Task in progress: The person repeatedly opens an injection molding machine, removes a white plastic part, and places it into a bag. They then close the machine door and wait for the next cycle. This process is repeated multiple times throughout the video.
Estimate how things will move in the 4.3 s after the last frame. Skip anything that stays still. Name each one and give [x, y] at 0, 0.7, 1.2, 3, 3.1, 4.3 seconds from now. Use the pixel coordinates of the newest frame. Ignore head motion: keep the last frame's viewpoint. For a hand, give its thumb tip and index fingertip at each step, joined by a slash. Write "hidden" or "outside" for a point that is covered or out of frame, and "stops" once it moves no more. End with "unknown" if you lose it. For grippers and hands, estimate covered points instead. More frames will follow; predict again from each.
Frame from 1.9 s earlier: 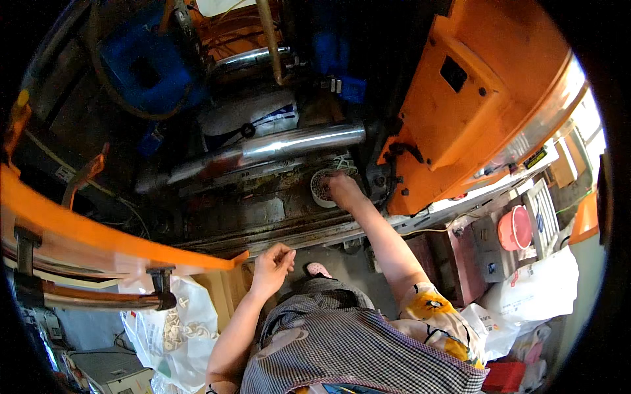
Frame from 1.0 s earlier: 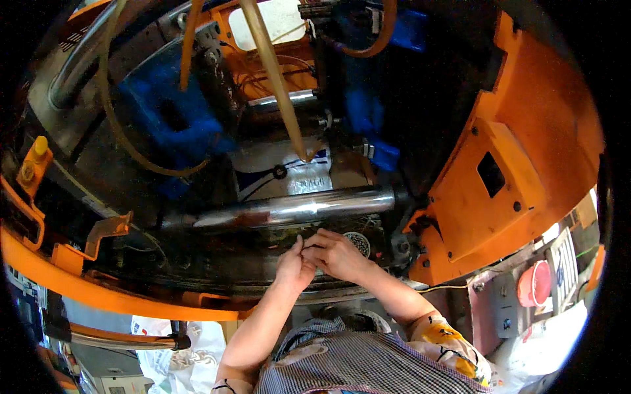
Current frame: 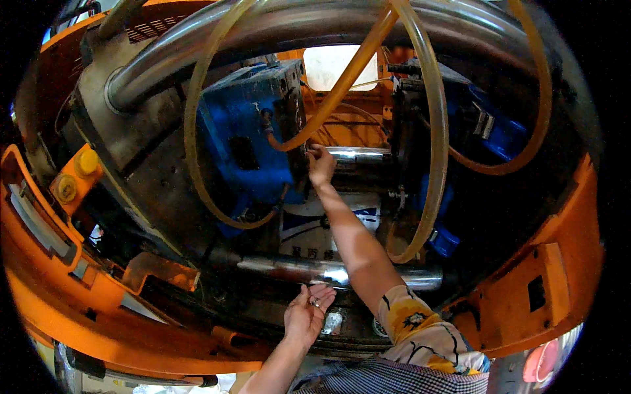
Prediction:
handful of small metal inserts: [314, 301] [307, 295] [300, 298] [304, 298] [308, 296] [302, 306]
left hand: [301, 285]/[321, 286] [303, 282]/[311, 277] [287, 278]/[300, 292] [289, 281]/[305, 273] [290, 282]/[306, 274] [290, 290]/[305, 285]
right hand: [312, 154]/[314, 147] [311, 168]/[318, 148] [301, 285]/[301, 277] [300, 263]/[294, 251] [304, 277]/[300, 265] [300, 123]/[303, 121]

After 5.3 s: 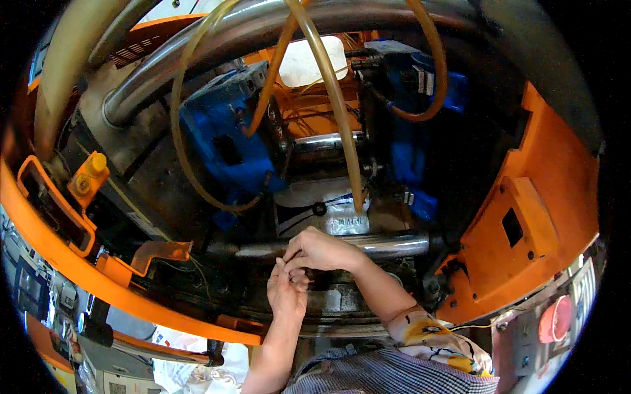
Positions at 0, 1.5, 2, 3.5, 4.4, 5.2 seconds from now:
orange sliding safety door: [104, 295] [104, 295] [104, 295] [324, 194] [237, 246] [237, 246]
white plastic runner with discs: hidden hidden hidden hidden [223, 383] outside
left hand: [277, 260]/[291, 261] [287, 276]/[314, 281] [228, 379]/[194, 370] [476, 347]/[462, 360] outside outside
right hand: [290, 264]/[286, 256] [272, 106]/[275, 94] [269, 124]/[272, 103] [392, 371]/[399, 367] [255, 390]/[250, 382] outside

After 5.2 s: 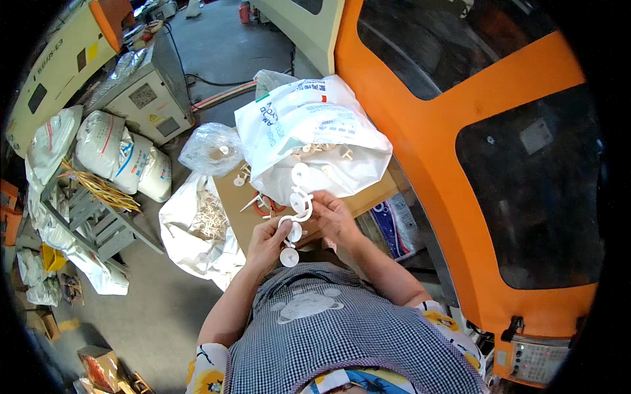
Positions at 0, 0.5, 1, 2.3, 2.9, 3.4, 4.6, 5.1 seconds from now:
white plastic runner with discs: [297, 215] [283, 219] [287, 210] [295, 223] [278, 210] [281, 200] [297, 241] hidden
left hand: [288, 219]/[300, 224] [276, 233]/[272, 235] [277, 209]/[288, 215] [290, 234]/[289, 238] [267, 214]/[279, 217] [270, 202]/[282, 209] [282, 246]/[287, 236] [197, 221]/[185, 219]
right hand: [316, 202]/[312, 194] [311, 193]/[310, 201] [303, 187]/[289, 175] [309, 191]/[310, 205] [294, 220]/[281, 210] [302, 208]/[294, 199] [293, 224]/[299, 234] [329, 153]/[328, 157]

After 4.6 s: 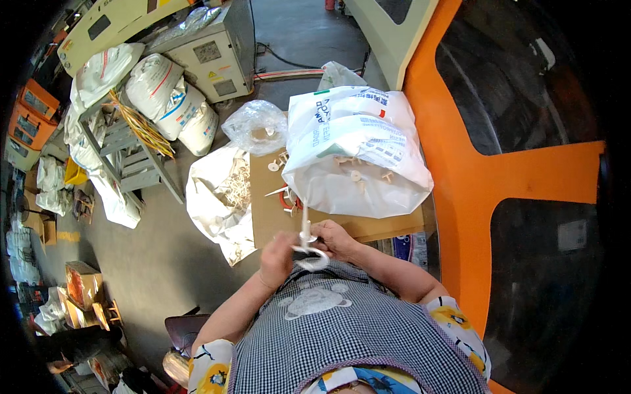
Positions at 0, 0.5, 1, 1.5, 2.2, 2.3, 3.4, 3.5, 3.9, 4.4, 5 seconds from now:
white plastic runner with discs: [285, 193] [285, 193] [273, 198] [294, 215] [291, 191] [286, 194] hidden hidden hidden hidden hidden
left hand: [291, 246]/[298, 239] [222, 189]/[211, 183] [270, 199]/[271, 209] [285, 220]/[284, 223] [284, 204]/[294, 211] [282, 208]/[292, 214] [349, 275]/[359, 268] [368, 316]/[388, 308] [402, 373]/[426, 358] outside outside
right hand: [309, 228]/[311, 240] [371, 170]/[369, 173] [329, 214]/[323, 199] [312, 231]/[312, 226] [315, 218]/[310, 203] [313, 218]/[311, 208] [378, 247]/[374, 246] [373, 251]/[370, 247] [401, 324]/[413, 313] outside/[417, 391] [415, 378]/[414, 369]

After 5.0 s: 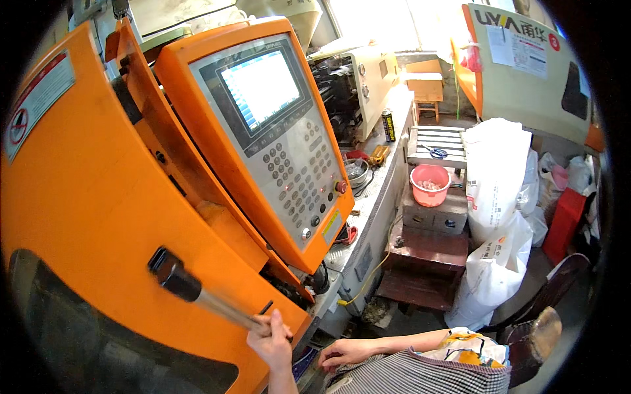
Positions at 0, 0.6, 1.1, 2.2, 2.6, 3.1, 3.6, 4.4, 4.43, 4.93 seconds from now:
orange sliding safety door: [94, 286] [85, 375] outside outside stops
white plastic runner with discs: hidden hidden hidden [126, 276] [126, 276] [126, 276] [132, 278] outside outside hidden
handful of small metal inserts: hidden hidden hidden [253, 350] [242, 364] [242, 391] outside outside outside outside
left hand: [273, 312]/[278, 325] outside outside [241, 349]/[250, 343] [241, 363]/[240, 359] [231, 385]/[239, 381] outside outside outside outside/[230, 391]
right hand: [322, 365]/[321, 368] [298, 393]/outside [273, 345]/[267, 341] [254, 344]/[247, 343] [237, 358]/[230, 358] [132, 273]/[134, 273] [129, 263]/[131, 266] outside outside outside/[228, 393]

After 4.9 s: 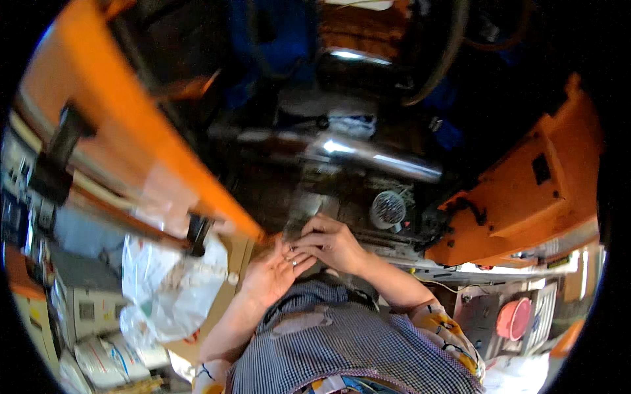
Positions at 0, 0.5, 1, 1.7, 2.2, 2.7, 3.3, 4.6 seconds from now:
handful of small metal inserts: [291, 255] [314, 183] [305, 174] [299, 177] [301, 178] [301, 181] [299, 151] [297, 177]
left hand: [274, 239]/[301, 238] [307, 161]/[317, 165] [298, 155]/[308, 158] [292, 158]/[302, 160] [295, 160]/[307, 161] [298, 163]/[310, 164] [292, 135]/[304, 142] [292, 156]/[308, 160]
right hand: [303, 250]/[300, 243] [335, 68]/[333, 66] [319, 45]/[324, 37] [319, 43]/[325, 38] [322, 44]/[328, 37] [317, 48]/[328, 31] [305, 142]/[301, 134] [317, 37]/[317, 29]

